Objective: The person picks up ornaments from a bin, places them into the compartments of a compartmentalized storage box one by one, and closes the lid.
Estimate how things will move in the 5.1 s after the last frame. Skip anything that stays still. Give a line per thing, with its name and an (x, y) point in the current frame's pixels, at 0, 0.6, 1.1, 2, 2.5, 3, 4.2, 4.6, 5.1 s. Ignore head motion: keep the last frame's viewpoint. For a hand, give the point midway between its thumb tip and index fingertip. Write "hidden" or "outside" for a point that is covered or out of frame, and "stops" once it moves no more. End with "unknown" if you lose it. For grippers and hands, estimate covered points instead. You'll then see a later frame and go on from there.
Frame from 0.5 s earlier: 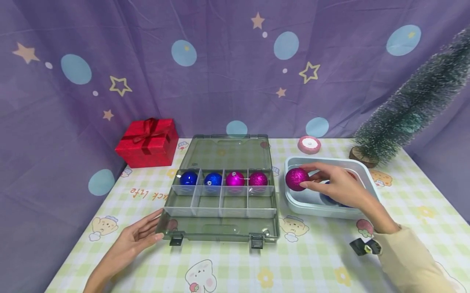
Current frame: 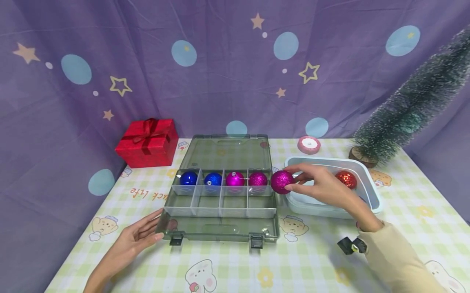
magenta glitter ball ornament: (282, 181) (267, 186) (262, 188) (263, 201) stops
matte blue ball ornament: (332, 192) (332, 192) (332, 192) (332, 192) (331, 191) (331, 190) (325, 191) (324, 190) (314, 184)
right hand: (279, 180) (264, 185) (258, 186) (269, 185) (291, 181) (319, 184) (318, 189) (317, 187) (309, 183)

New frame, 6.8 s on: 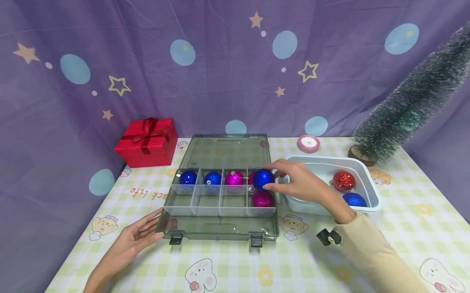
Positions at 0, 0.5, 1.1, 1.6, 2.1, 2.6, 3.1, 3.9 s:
matte blue ball ornament: (264, 180) (245, 185) (237, 189) (234, 192) (235, 199) stops
right hand: (258, 179) (239, 183) (229, 188) (226, 189) (245, 184) (288, 179) (323, 178) (332, 177)

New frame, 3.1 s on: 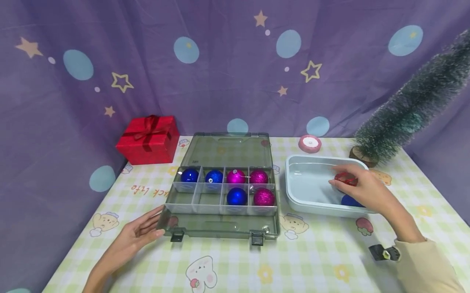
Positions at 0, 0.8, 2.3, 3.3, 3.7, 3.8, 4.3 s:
red glitter ball ornament: (346, 180) (343, 179) (332, 179) (305, 171) (290, 170) (286, 170) (262, 174)
right hand: (325, 178) (333, 177) (325, 180) (301, 171) (286, 170) (282, 170) (256, 175)

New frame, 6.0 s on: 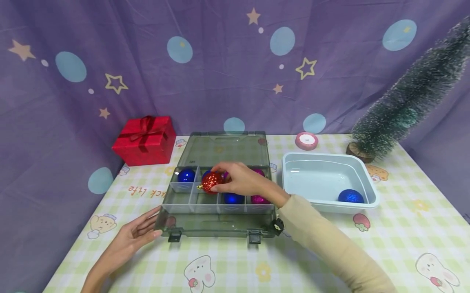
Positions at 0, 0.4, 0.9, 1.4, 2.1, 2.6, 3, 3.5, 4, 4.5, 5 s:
red glitter ball ornament: (211, 183) (205, 197) stops
blue glitter ball ornament: (351, 198) (351, 198) (351, 198) (351, 198) (351, 198) (351, 198) (351, 198) (347, 195) (337, 194) (327, 186) (317, 175)
right hand: (206, 181) (207, 182) (234, 177) (285, 171) (334, 179) (339, 184) (340, 185) (340, 188) (333, 196) (321, 185) (314, 174)

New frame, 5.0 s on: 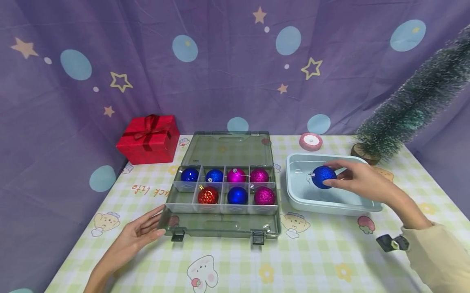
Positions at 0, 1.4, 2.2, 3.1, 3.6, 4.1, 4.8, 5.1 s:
blue glitter ball ornament: (324, 177) (268, 171) (238, 172) (209, 178) (194, 181) (189, 183) (185, 196) (185, 196)
right hand: (319, 175) (262, 170) (233, 170) (200, 176) (187, 178) (181, 181) (189, 175) (205, 165)

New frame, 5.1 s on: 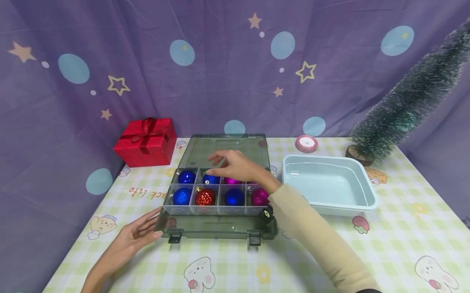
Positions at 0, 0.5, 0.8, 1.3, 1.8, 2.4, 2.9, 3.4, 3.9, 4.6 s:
translucent gray storage box lid: (225, 149) (225, 149) (225, 149) (225, 149) (225, 149) (225, 149) (226, 151) (226, 150) (225, 142) (222, 135)
left hand: (156, 218) (154, 211) (154, 188) (162, 150) (166, 141) (172, 146) (171, 145) (169, 142) (165, 138) (158, 138)
right hand: (202, 166) (235, 148) (252, 139) (264, 132) (261, 130) (255, 134) (254, 137) (256, 136) (260, 130) (267, 131)

